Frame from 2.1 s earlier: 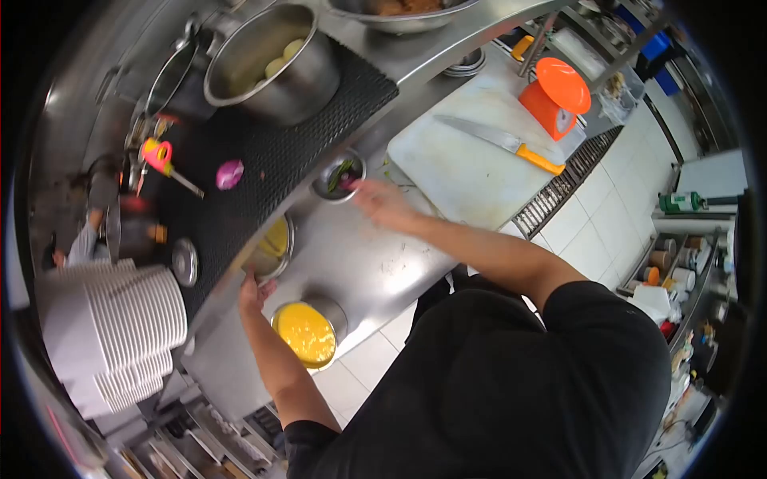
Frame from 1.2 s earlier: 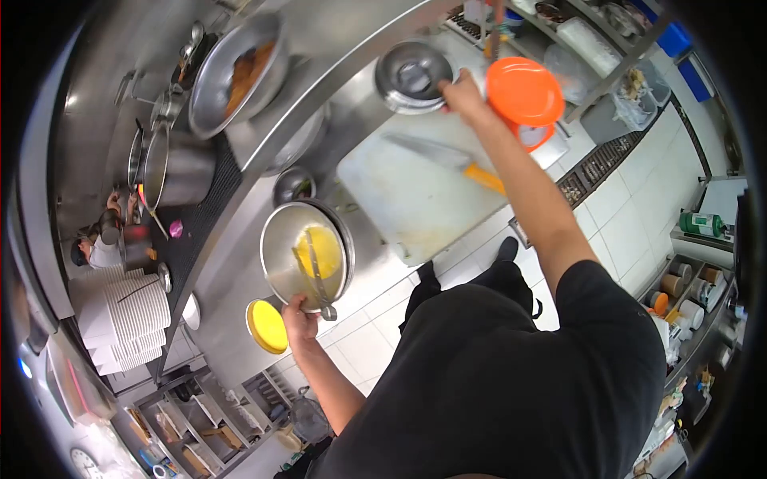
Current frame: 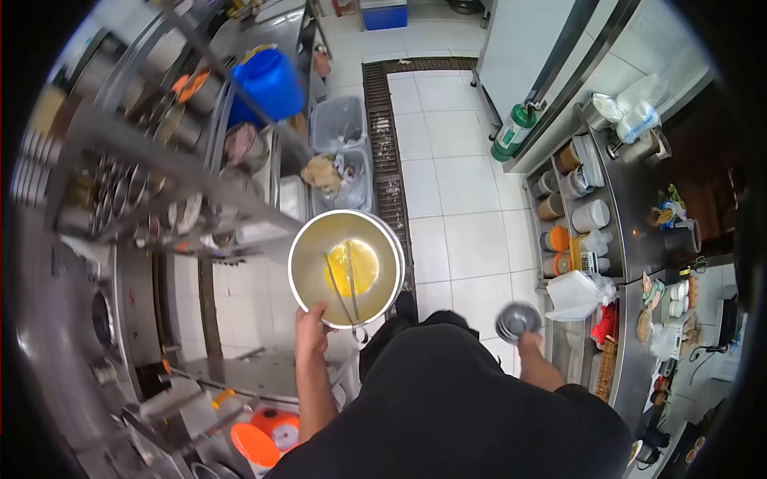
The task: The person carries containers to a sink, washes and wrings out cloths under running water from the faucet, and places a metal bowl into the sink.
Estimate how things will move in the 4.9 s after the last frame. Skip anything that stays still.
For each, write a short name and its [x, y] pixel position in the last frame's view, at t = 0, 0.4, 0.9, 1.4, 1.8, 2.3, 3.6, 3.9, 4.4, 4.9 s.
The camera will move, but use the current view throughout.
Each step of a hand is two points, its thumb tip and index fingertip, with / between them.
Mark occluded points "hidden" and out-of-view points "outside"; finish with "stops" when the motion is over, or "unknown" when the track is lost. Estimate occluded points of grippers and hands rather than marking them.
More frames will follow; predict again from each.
large steel pot with tongs: [346, 268] [396, 102] [410, 32] outside outside outside outside stops
stack of small steel bowls: [518, 323] [550, 262] [460, 8] outside outside outside outside stops
left hand: [322, 300]/[327, 296] [371, 135]/[371, 137] [394, 51]/[395, 54] outside/[420, 2] outside outside outside outside outside outside
right hand: [520, 334]/[522, 336] [554, 275]/[553, 282] [469, 24]/[471, 27] outside outside outside outside stops

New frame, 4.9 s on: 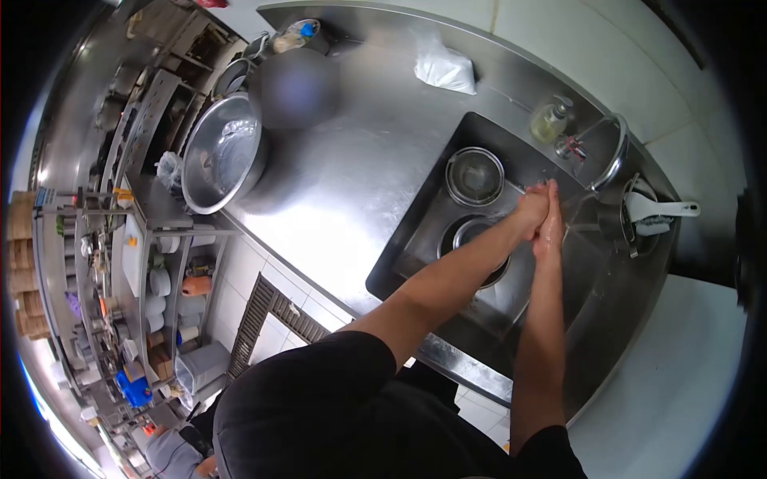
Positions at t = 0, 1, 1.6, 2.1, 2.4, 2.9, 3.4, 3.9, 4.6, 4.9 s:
steel bowl holding cloths: [296, 86] [296, 86] [296, 89] [350, 136] [458, 221] [544, 279] [542, 239] [532, 224] [502, 235] [494, 242]
purple cloth: [294, 86] [294, 86] [294, 86] [353, 137] [460, 211] [581, 300] [579, 287] [536, 230] [499, 234] [503, 236]
chrome gooseneck faucet: [605, 141] [604, 143] [593, 156] [593, 156] [593, 156] [593, 156] [593, 156] [593, 156] [607, 141] [608, 145]
left hand: [547, 184]/[558, 198] [361, 195]/[356, 185] [296, 106]/[309, 108] [334, 159]/[342, 148] [429, 232]/[439, 221] [516, 281]/[522, 271] [518, 236]/[519, 230] [511, 218]/[509, 222] [479, 230]/[472, 224] [505, 230]/[495, 215]
right hand: [557, 187]/[540, 186] [578, 159]/[578, 164] [409, 228]/[414, 218] [351, 162]/[358, 128] [464, 224]/[485, 200] [581, 310]/[591, 295] [585, 295]/[592, 288] [547, 240]/[555, 233] [551, 182]/[576, 166] [517, 224]/[532, 207]

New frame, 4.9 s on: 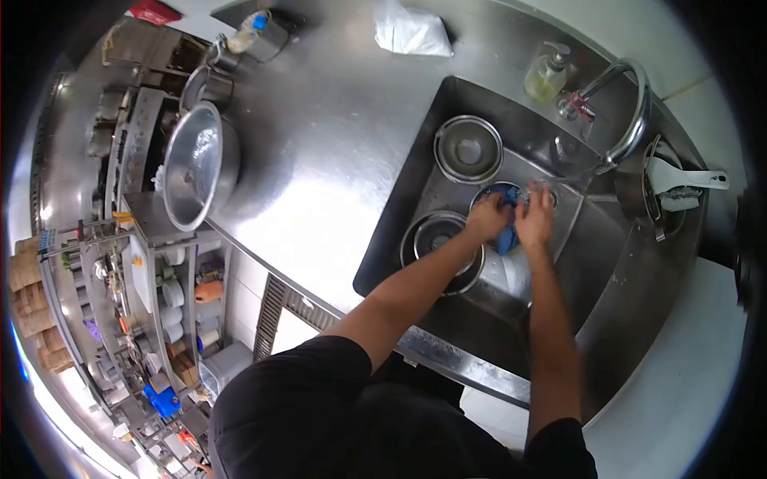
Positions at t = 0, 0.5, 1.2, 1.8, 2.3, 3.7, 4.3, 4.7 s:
purple cloth: [508, 213] [511, 219] [529, 188] [517, 167] [530, 180] [532, 177] [530, 193] [525, 201]
left hand: [509, 208]/[496, 191] [487, 244]/[485, 225] [393, 328]/[392, 317] [386, 330]/[387, 322] [461, 257]/[462, 236] [543, 145]/[548, 159] [548, 151]/[552, 160] [563, 176]/[560, 186]
right hand: [522, 201]/[537, 179] [501, 219]/[512, 196] [530, 210]/[534, 198] [533, 166]/[527, 157] [550, 171]/[538, 160] [556, 152]/[554, 157] [567, 187]/[558, 185] [558, 172]/[552, 175]

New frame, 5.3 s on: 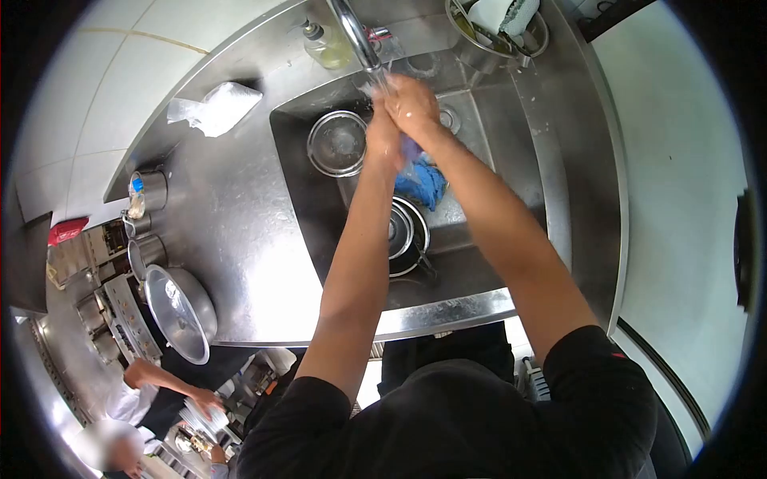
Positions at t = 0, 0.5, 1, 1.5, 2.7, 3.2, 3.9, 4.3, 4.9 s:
purple cloth: [407, 145] [396, 151] [386, 131] [399, 147] [389, 136] [383, 126] [400, 134] [396, 155] [409, 138]
left hand: [376, 91]/[401, 92] [371, 115]/[379, 110] [366, 107]/[374, 104] [387, 115]/[399, 120] [392, 127]/[393, 119] [373, 124]/[384, 117] [380, 118]/[394, 110] [401, 138]/[400, 120] [381, 95]/[399, 95]
right hand: [375, 83]/[382, 85] [380, 115]/[385, 116] [390, 106]/[393, 132] [382, 103]/[392, 115] [401, 105]/[390, 119] [366, 121]/[374, 115] [380, 103]/[389, 103] [372, 119]/[377, 108] [403, 88]/[402, 92]

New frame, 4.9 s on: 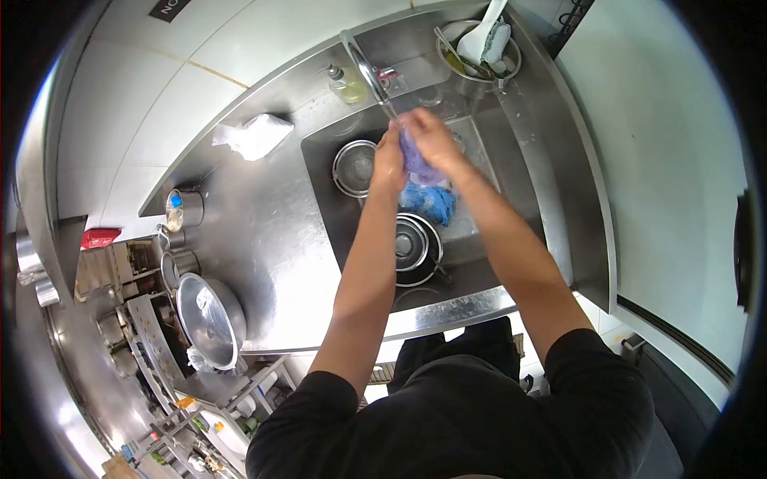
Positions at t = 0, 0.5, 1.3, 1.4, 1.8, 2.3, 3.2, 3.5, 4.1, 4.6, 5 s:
purple cloth: [416, 156] [409, 149] [405, 147] [403, 147] [404, 145] [401, 154] [398, 138] [405, 146] [385, 131] [387, 147] [374, 133]
left hand: [392, 123]/[406, 123] [396, 124]/[386, 114] [396, 113]/[411, 114] [398, 120]/[403, 115] [404, 139]/[401, 122] [369, 118]/[383, 114] [382, 124]/[396, 126] [393, 122]/[399, 129] [369, 124]/[393, 122] [383, 135]/[388, 129] [360, 126]/[379, 122]
right hand: [408, 116]/[408, 119] [411, 109]/[410, 119] [390, 107]/[398, 106] [399, 118]/[409, 118] [400, 134]/[404, 126] [380, 124]/[383, 129] [378, 131]/[390, 131] [402, 118]/[400, 145] [375, 123]/[383, 117] [400, 120]/[398, 139] [362, 128]/[372, 122]

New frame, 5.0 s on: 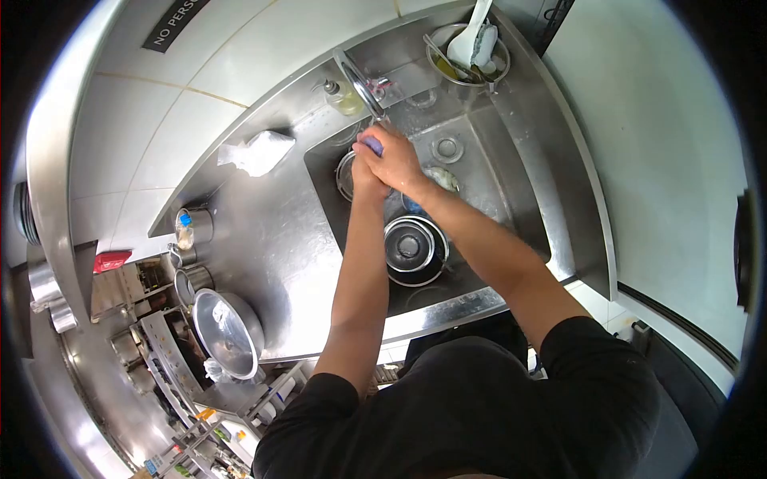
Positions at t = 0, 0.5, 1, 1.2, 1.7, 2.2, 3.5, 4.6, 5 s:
purple cloth: [374, 145] [389, 151] [405, 163] [382, 140] [410, 158] [382, 141] [405, 137] [390, 161] [382, 157]
left hand: [359, 138]/[377, 132] [369, 133]/[384, 129] [388, 137]/[402, 139] [367, 139]/[380, 132] [395, 141]/[411, 149] [372, 138]/[391, 131] [390, 120]/[398, 118] [359, 121]/[385, 116] [351, 134]/[350, 129]
right hand: [362, 142]/[371, 135] [389, 127]/[389, 128] [389, 118]/[391, 129] [369, 139]/[367, 134] [395, 103]/[401, 113] [367, 138]/[375, 135] [394, 118]/[400, 115] [367, 123]/[378, 119] [381, 131]/[378, 144]

